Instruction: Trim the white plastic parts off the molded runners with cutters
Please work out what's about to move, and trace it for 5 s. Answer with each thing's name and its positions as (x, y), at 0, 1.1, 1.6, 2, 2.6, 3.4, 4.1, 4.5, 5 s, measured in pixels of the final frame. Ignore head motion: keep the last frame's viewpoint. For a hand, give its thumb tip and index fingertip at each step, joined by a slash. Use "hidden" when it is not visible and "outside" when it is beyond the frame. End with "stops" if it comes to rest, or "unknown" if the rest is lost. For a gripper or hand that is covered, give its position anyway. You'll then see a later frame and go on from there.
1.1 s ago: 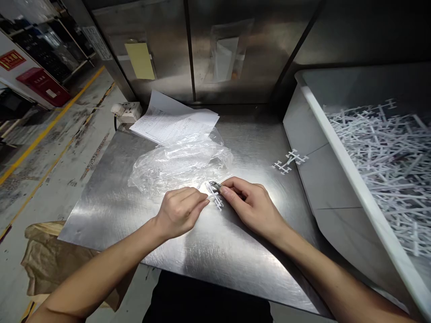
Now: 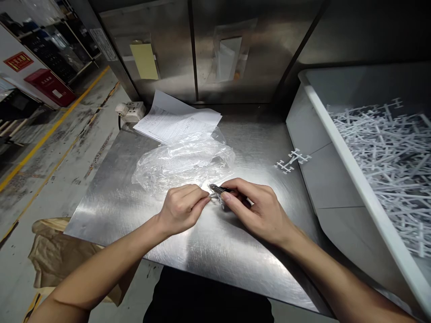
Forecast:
white plastic runner: (217, 198) (217, 199) (217, 199) (217, 200) (218, 200) (218, 194) (206, 180) stops
left hand: (209, 196)/(209, 200) (209, 196)/(210, 201) (210, 197)/(210, 201) (210, 198)/(212, 201) (209, 198)/(212, 201) (210, 198)/(212, 201) (198, 185)/(203, 189) stops
right hand: (222, 192)/(218, 193) (224, 195)/(220, 193) (225, 196)/(220, 193) (225, 196)/(220, 194) (224, 193)/(219, 195) (225, 182)/(227, 196) (226, 186)/(225, 191) (226, 187)/(224, 191) (225, 186)/(221, 189)

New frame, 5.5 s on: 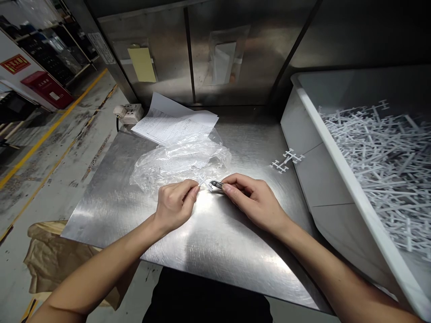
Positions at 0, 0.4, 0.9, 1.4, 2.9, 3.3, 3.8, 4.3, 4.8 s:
white plastic runner: (205, 181) (204, 183) (204, 184) (208, 188) (215, 193) (215, 198) (216, 198) (216, 197) (214, 190)
left hand: (196, 187)/(200, 191) (196, 187)/(199, 191) (197, 189)/(199, 192) (200, 191)/(203, 195) (207, 199)/(210, 201) (207, 199)/(208, 203) (206, 199)/(209, 204) (207, 200)/(209, 205) (205, 196)/(207, 200)

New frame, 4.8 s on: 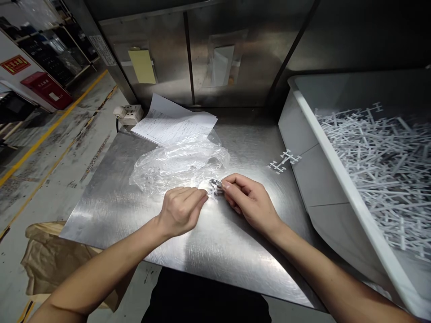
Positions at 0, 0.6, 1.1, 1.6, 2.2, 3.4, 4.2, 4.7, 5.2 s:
small metal cutters: (218, 184) (217, 186) (219, 186) (217, 185) (218, 185) (224, 179) (227, 177) hidden hidden
white plastic runner: (213, 190) (204, 182) (205, 183) (205, 184) (203, 181) (209, 183) (100, 236) (33, 269) (77, 276)
left hand: (203, 196)/(206, 200) (195, 188)/(200, 193) (192, 189)/(200, 195) (193, 189)/(198, 198) (195, 187)/(198, 191) (198, 190)/(201, 197) unknown
right hand: (222, 181)/(223, 192) (222, 185)/(219, 187) (223, 187)/(220, 186) (223, 185)/(219, 187) (222, 184)/(219, 187) (230, 177)/(227, 185) (232, 175)/(231, 181) unknown

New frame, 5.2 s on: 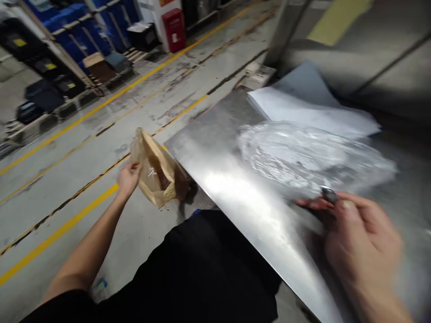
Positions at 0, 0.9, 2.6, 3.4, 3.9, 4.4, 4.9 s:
small metal cutters: hidden (223, 215) hidden outside (367, 188) (340, 193) (342, 193)
left hand: (143, 166)/(142, 164) (221, 218)/(226, 227) unknown

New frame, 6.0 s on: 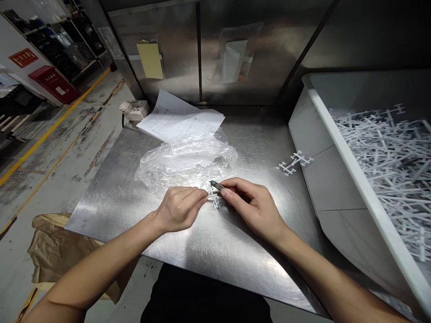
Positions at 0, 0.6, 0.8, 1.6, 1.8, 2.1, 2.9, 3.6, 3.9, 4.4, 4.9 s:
white plastic runner: (213, 196) (215, 200) (215, 200) (204, 188) (204, 184) (204, 185) (206, 184) (205, 179) (204, 180) (205, 182) (210, 186)
left hand: (205, 198)/(208, 199) (204, 198)/(209, 199) (204, 197)/(208, 200) (197, 187)/(201, 192) (195, 186)/(199, 193) (194, 186)/(198, 194) (197, 186)/(201, 188) (194, 185)/(197, 188) (193, 185)/(196, 188) (195, 186)/(197, 191) (198, 188)/(199, 193)
right hand: (221, 189)/(216, 189) (219, 193)/(216, 193) (219, 193)/(214, 194) (225, 184)/(220, 184) (223, 186)/(218, 184) (222, 188)/(217, 185) (222, 188)/(217, 188) (225, 185)/(222, 187) (222, 189)/(219, 189) (222, 189)/(219, 193) (227, 182)/(223, 184)

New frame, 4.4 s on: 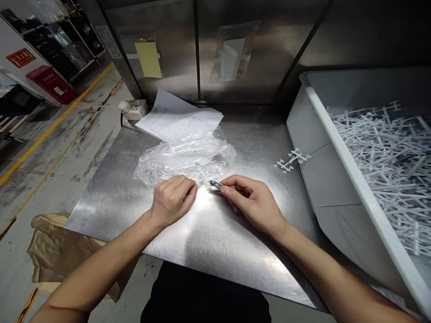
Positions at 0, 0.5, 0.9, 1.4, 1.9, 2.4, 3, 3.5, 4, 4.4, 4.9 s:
small metal cutters: (216, 185) (221, 177) (220, 179) (220, 179) (220, 181) (218, 184) (216, 184) (224, 176) (220, 180) (219, 181) (218, 183)
white plastic runner: (203, 180) (209, 184) (214, 189) (215, 191) (215, 192) (215, 194) (215, 193) (210, 181) (204, 177) stops
left hand: (194, 184)/(196, 189) (197, 186)/(198, 191) (201, 191)/(203, 194) (201, 192)/(205, 195) (202, 196)/(205, 200) (202, 195)/(204, 198) (203, 197)/(202, 203) (197, 188)/(202, 192) (192, 181)/(196, 187) stops
right hand: (220, 186)/(218, 191) (225, 180)/(222, 181) (223, 180)/(220, 181) (223, 182)/(219, 181) (223, 182)/(221, 185) (221, 186)/(217, 185) (220, 186)/(217, 188) (228, 178)/(226, 179) (224, 183)/(221, 182) (223, 183)/(220, 181) (222, 184)/(219, 188)

